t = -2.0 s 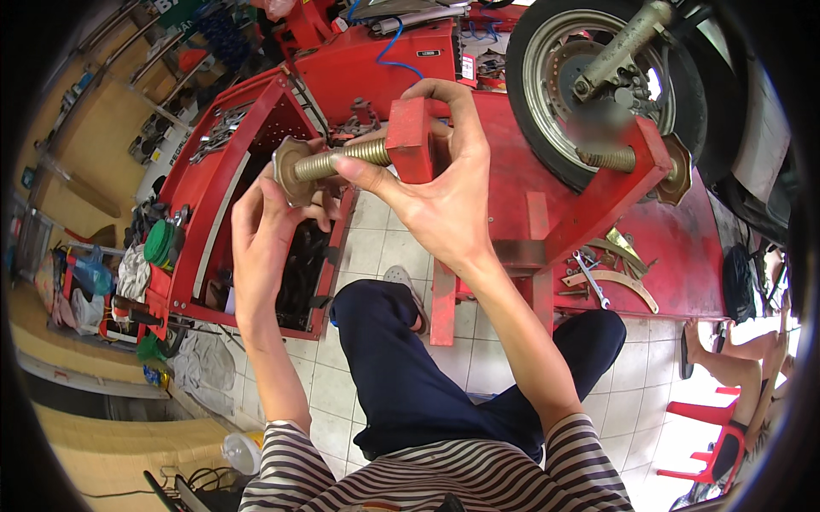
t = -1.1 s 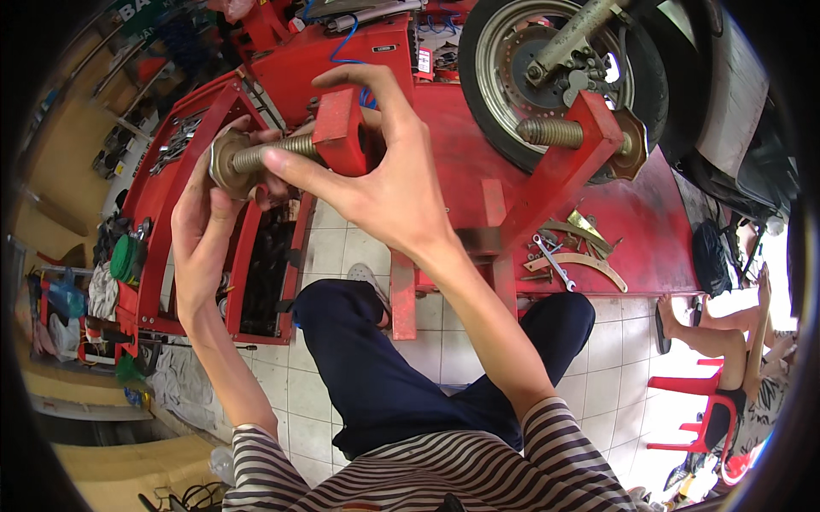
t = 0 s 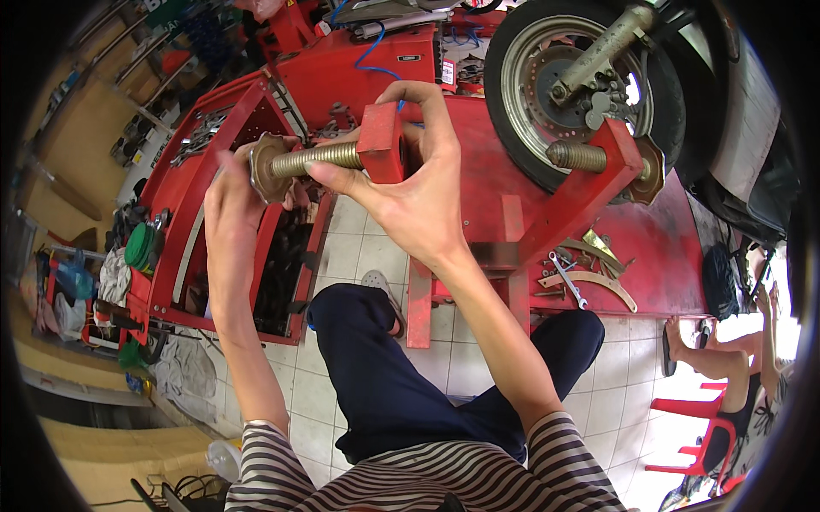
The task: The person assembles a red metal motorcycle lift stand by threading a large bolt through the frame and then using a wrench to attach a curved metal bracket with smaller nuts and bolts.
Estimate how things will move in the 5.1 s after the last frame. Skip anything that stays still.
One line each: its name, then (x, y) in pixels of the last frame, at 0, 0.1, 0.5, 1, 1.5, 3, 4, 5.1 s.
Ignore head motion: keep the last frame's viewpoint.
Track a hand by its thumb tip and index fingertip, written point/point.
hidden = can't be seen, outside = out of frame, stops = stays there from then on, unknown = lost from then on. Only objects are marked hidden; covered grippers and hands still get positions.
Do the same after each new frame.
left hand: (227, 155)/(274, 138) (243, 161)/(277, 135) (238, 168)/(271, 121) (270, 189)/(253, 127) (278, 190)/(253, 126) (260, 187)/(272, 123) (223, 147)/(235, 115) (222, 185)/(237, 141)
right hand: (320, 170)/(378, 105) (321, 170)/(379, 105) (315, 167)/(383, 105) (317, 166)/(379, 102) (307, 167)/(375, 105) (312, 167)/(380, 101) (313, 151)/(366, 90) (362, 188)/(375, 163)

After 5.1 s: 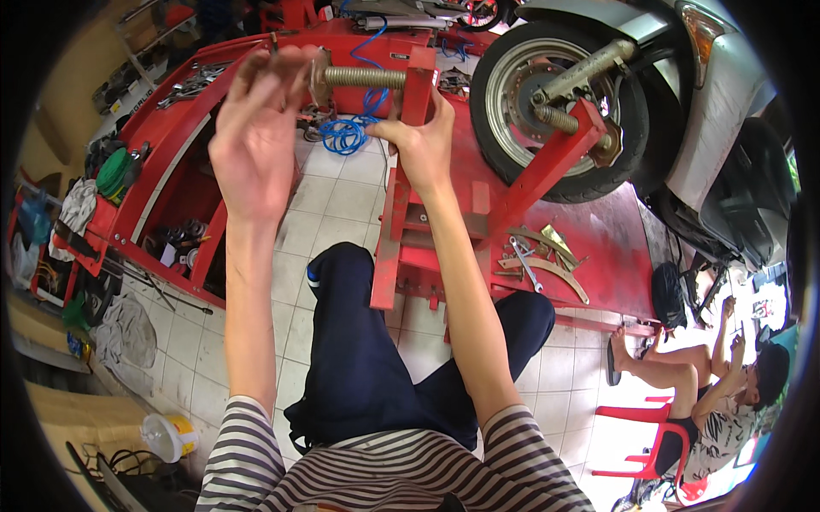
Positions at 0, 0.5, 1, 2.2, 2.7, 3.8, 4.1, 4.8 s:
large threaded bolt with flat knob head: (359, 77) (352, 79) (363, 76) (364, 72) (362, 76) (343, 92) (340, 89) (349, 87)
left hand: (267, 73)/(296, 42) (307, 51)/(337, 33) (321, 93)/(317, 67) (312, 17)/(336, 40) (330, 10)/(303, 17) (310, 91)/(305, 61) (281, 47)/(335, 81) (307, 43)/(329, 98)
right hand: (371, 124)/(388, 105) (369, 123)/(382, 102) (371, 126)/(383, 93) (369, 122)/(386, 98) (373, 124)/(384, 93) (356, 138)/(375, 105) (362, 139)/(375, 99) (366, 140)/(377, 99)

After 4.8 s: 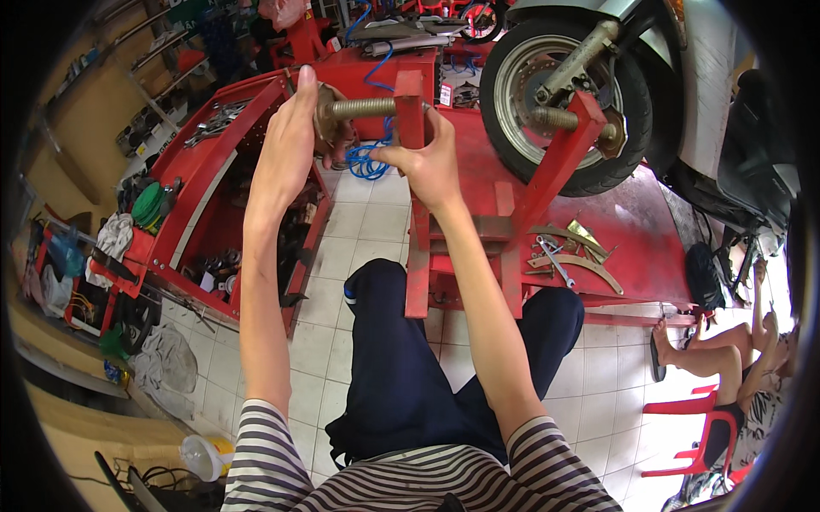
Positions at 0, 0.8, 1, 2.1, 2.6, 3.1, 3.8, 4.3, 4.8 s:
large threaded bolt with flat knob head: (355, 109) (353, 108) (355, 107) (348, 134) (341, 142) (353, 127) (352, 131) (353, 131) (358, 119)
left hand: (311, 75)/(340, 121) (323, 138)/(311, 90) (292, 119)/(288, 99) (273, 139)/(267, 129) (304, 182)/(277, 168) (278, 148)/(274, 122) (316, 127)/(329, 121) (312, 146)/(316, 118) (325, 194)/(326, 174)
right hand: (379, 155)/(384, 117) (378, 151)/(383, 120) (377, 149)/(384, 118) (366, 173)/(377, 138) (362, 173)/(378, 148) (367, 163)/(385, 147) (364, 167)/(384, 154) (369, 167)/(389, 157) (370, 157)/(389, 152)

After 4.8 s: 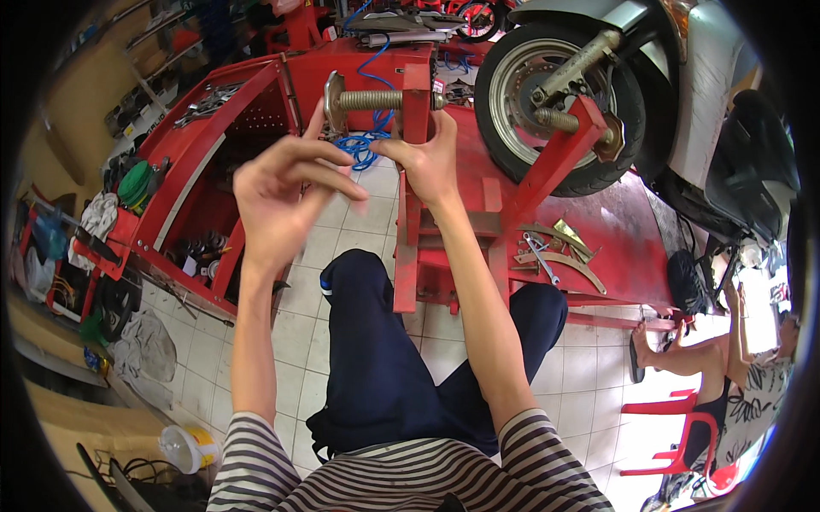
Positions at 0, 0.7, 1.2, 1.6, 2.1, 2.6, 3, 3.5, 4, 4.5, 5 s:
large threaded bolt with flat knob head: (373, 100) (377, 99) (379, 97) (377, 106) (381, 110) (382, 107) (379, 112) stops
left hand: (331, 172)/(336, 152) (325, 174)/(321, 154) (305, 162)/(341, 159) (335, 130)/(354, 111) (339, 131)/(354, 98) (338, 120)/(335, 73) (324, 107)/(322, 66) (326, 99)/(335, 86) (339, 112)/(343, 105) (342, 134)/(337, 92) (335, 137)/(319, 82)

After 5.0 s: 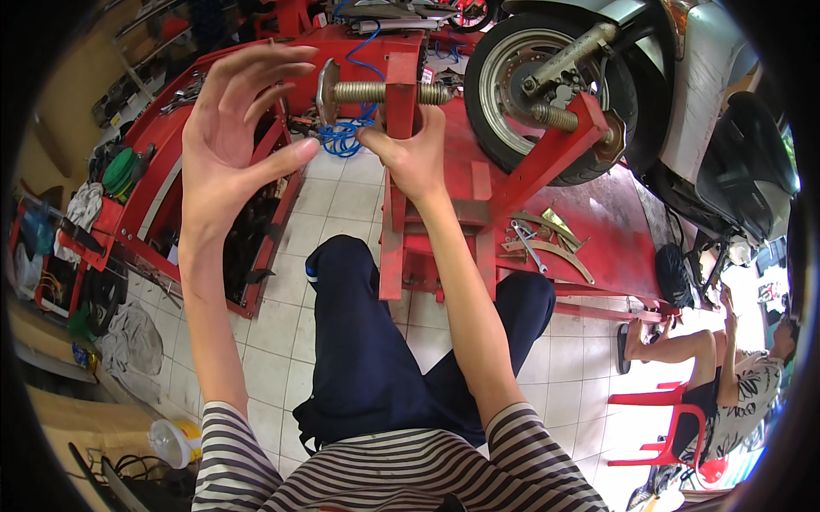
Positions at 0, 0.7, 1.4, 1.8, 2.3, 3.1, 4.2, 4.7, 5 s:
large threaded bolt with flat knob head: (373, 92) (379, 95) (382, 88) (381, 87) (390, 81) (391, 84) (384, 91) (366, 102) (383, 90)
left hand: (321, 113)/(307, 58) (328, 98)/(330, 84) (322, 73)/(337, 72) (313, 118)/(309, 80) (293, 75)/(335, 63) (319, 49)/(355, 74) (264, 81)/(329, 75) (308, 83)/(331, 69) (320, 97)/(314, 65)
right hand: (363, 128)/(381, 134) (363, 131)/(383, 136) (364, 128)/(384, 134) (362, 125)/(379, 127) (372, 123)/(373, 99) (368, 122)/(382, 120) (366, 124)/(373, 112) (356, 139)/(359, 99) (361, 133)/(367, 112)

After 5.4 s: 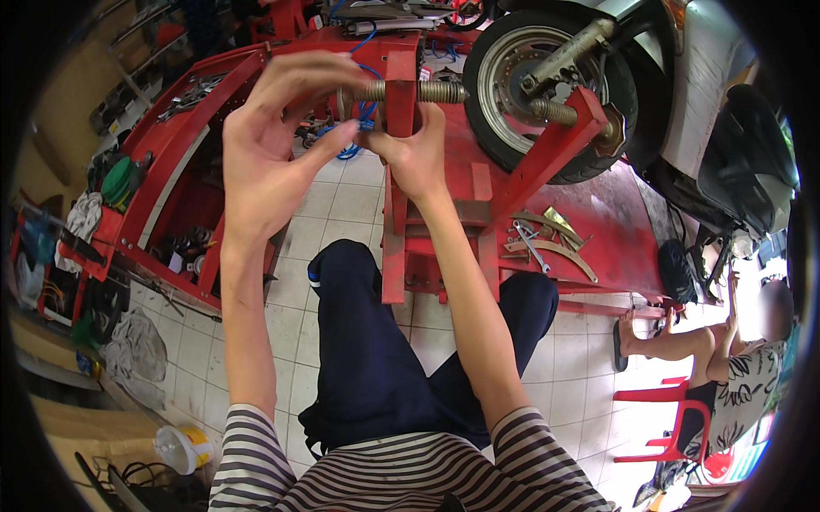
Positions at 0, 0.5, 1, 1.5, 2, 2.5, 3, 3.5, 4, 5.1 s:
large threaded bolt with flat knob head: (386, 91) (388, 86) (391, 88) (388, 80) (399, 42) stops
left hand: (347, 93)/(351, 60) (335, 88)/(331, 53) (367, 110)/(363, 53) (368, 96)/(365, 50) (382, 165)/(350, 115) (423, 133)/(416, 130) (434, 113)/(431, 117) (437, 104)/(435, 115) (441, 115)/(436, 106) (432, 146)/(417, 134)
right hand: (363, 140)/(367, 110) (364, 129)/(376, 127) (365, 129)/(376, 122) (364, 122)/(371, 107) (412, 201)/(449, 150) (545, 368)/(561, 360) (563, 286)/(575, 277) (539, 234)/(543, 227) (538, 244)/(544, 232) (453, 145)/(452, 133)

